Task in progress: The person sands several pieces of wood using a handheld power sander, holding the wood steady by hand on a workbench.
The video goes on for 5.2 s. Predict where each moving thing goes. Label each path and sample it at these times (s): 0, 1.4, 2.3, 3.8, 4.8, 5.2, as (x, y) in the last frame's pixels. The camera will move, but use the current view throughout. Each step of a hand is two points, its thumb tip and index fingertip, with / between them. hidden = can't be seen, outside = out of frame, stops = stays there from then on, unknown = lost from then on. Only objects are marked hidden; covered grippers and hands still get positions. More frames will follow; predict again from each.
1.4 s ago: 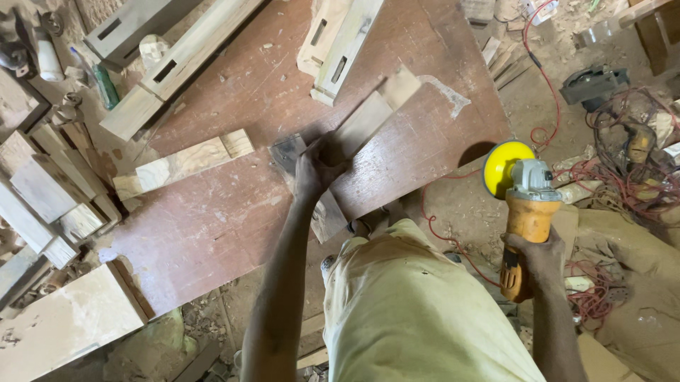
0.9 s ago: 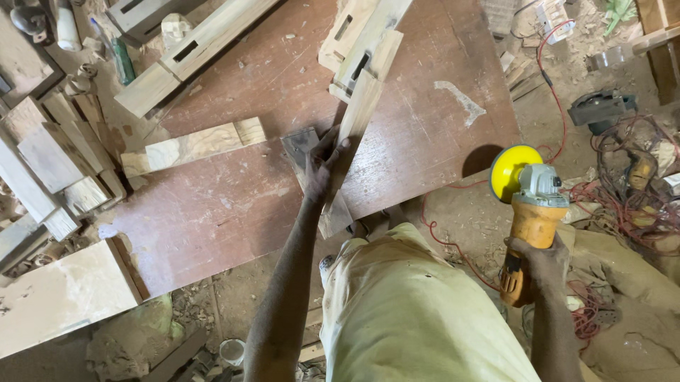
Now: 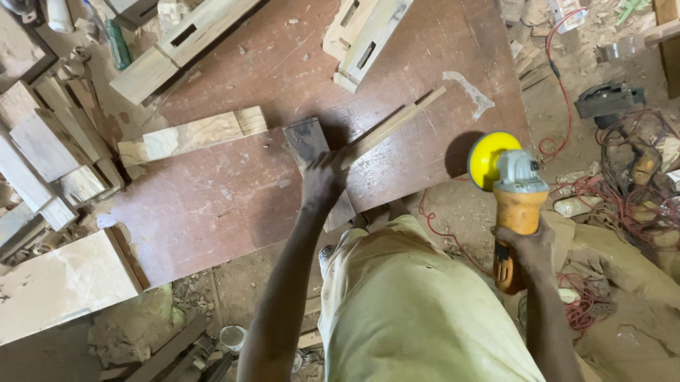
orange power sander with yellow disc: (516, 204) (425, 172) (406, 185) (394, 192) (474, 147) (423, 179)
light wooden plank with tenon ends: (382, 132) (360, 155) (385, 130) (380, 135) (379, 137) (358, 154)
left hand: (347, 164)/(347, 148) (321, 186)/(322, 179) stops
right hand: (497, 230)/(508, 214) (426, 204)/(439, 179) (407, 220)/(419, 189) (394, 222)/(408, 192) (468, 184)/(483, 159) (423, 213)/(433, 182)

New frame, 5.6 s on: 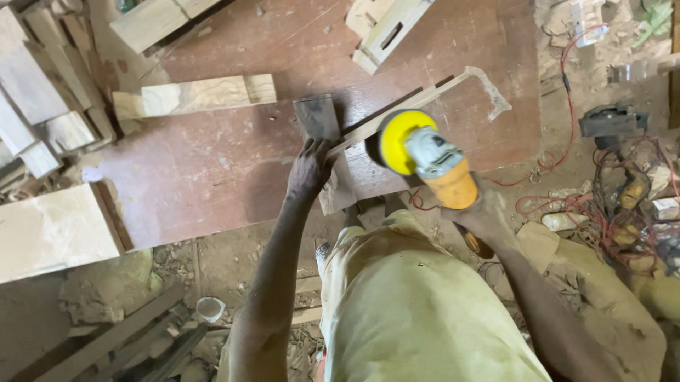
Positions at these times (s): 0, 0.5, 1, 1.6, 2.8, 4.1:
orange power sander with yellow disc: (446, 178) (414, 167) (441, 147) (516, 130) (429, 179) (419, 182)
light wooden plank with tenon ends: (387, 118) (399, 103) (370, 121) (388, 110) (405, 118) (404, 119)
left hand: (334, 159)/(333, 144) (336, 154)/(332, 136) (337, 153)/(331, 134) (333, 151)/(327, 138) (332, 174)/(333, 149) (331, 171)/(333, 149)
right hand: (439, 212)/(455, 181) (414, 203)/(427, 171) (437, 182)/(451, 154) (497, 163)/(511, 145) (435, 214)/(448, 183) (419, 209)/(432, 177)

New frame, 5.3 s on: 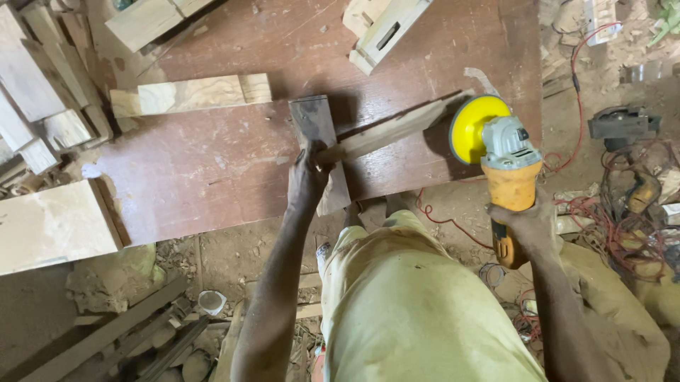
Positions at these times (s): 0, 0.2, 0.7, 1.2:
orange power sander with yellow disc: (509, 180) (486, 179) (405, 176) (468, 154)
light wooden plank with tenon ends: (393, 129) (391, 127) (401, 118) (386, 129)
right hand: (489, 210)/(501, 187) (471, 212)/(489, 184) (404, 210)/(419, 178) (461, 191)/(476, 161)

